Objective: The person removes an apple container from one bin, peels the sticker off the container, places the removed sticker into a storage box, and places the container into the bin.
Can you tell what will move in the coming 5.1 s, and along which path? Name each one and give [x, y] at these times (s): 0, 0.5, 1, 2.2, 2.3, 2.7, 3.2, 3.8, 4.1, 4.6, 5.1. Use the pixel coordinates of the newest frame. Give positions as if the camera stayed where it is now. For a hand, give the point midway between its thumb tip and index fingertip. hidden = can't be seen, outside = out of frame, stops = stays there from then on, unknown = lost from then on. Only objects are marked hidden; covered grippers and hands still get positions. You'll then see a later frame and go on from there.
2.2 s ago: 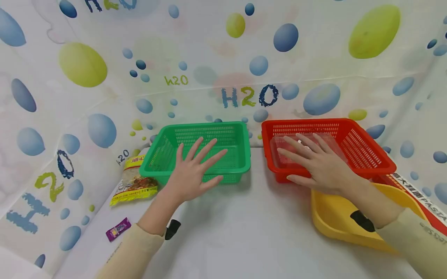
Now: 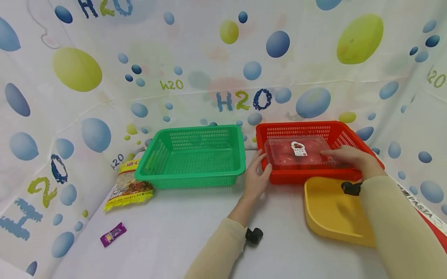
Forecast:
clear plastic container of red fruit: hidden [303, 149] [304, 146] [299, 137] [294, 137] [272, 145] [256, 153] [246, 165] [246, 172] [243, 190] [242, 205]
white fruit label sticker: hidden [297, 145] [297, 141] [297, 125] [292, 126] [272, 134] [255, 142] [244, 155] [244, 161] [242, 179] [241, 194]
left hand: [263, 158] [263, 158] [263, 158] [245, 135] [240, 136] [222, 139] [210, 146] [200, 160] [198, 165] [193, 182] [195, 196]

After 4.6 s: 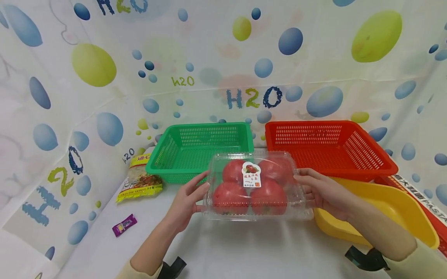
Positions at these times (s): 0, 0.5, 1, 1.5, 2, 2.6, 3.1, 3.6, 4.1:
clear plastic container of red fruit: [253, 187] [251, 202] [251, 206] stops
white fruit label sticker: [251, 175] [251, 190] [251, 194] stops
left hand: [203, 178] [204, 191] [209, 196] [211, 198] [210, 185] [215, 179] stops
right hand: [288, 176] [285, 191] [284, 196] [283, 195] [285, 183] [253, 177] [247, 182] [242, 186] [243, 188]

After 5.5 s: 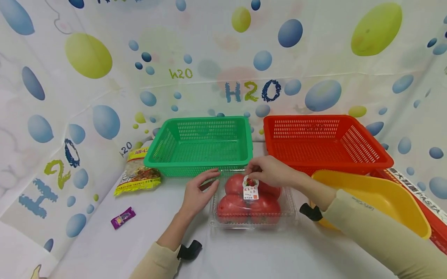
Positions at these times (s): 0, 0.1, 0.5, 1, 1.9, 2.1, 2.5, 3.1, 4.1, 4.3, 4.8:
white fruit label sticker: [251, 188] [251, 187] [259, 181] [298, 181] [335, 201] [333, 203] [332, 203] [334, 210] stops
right hand: [243, 178] [243, 176] [255, 168] [294, 170] [330, 192] [330, 194] [329, 192] [324, 177] [289, 170] [286, 173] [278, 176]

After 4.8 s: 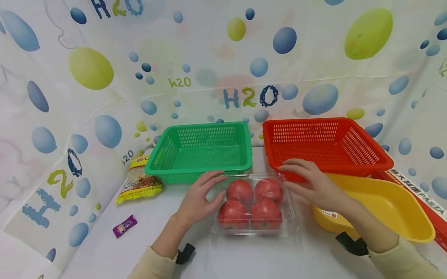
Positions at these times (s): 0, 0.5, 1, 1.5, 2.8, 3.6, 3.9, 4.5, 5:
left hand: [221, 185] [230, 188] [229, 186] [226, 184] [214, 192] [215, 191] [214, 192] [208, 192] [201, 187]
right hand: [277, 180] [270, 185] [268, 187] [267, 184] [276, 189] [277, 192] [276, 196] [276, 195] [275, 188]

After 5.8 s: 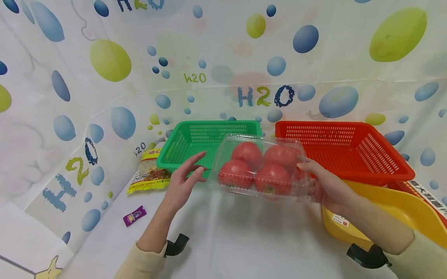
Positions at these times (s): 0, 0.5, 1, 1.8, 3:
clear plastic container of red fruit: [260, 167] [260, 148] [246, 137] [220, 134] hidden
left hand: [198, 161] [184, 167] [171, 169] [169, 165] unknown
right hand: [292, 161] [289, 138] [271, 127] [244, 128] unknown

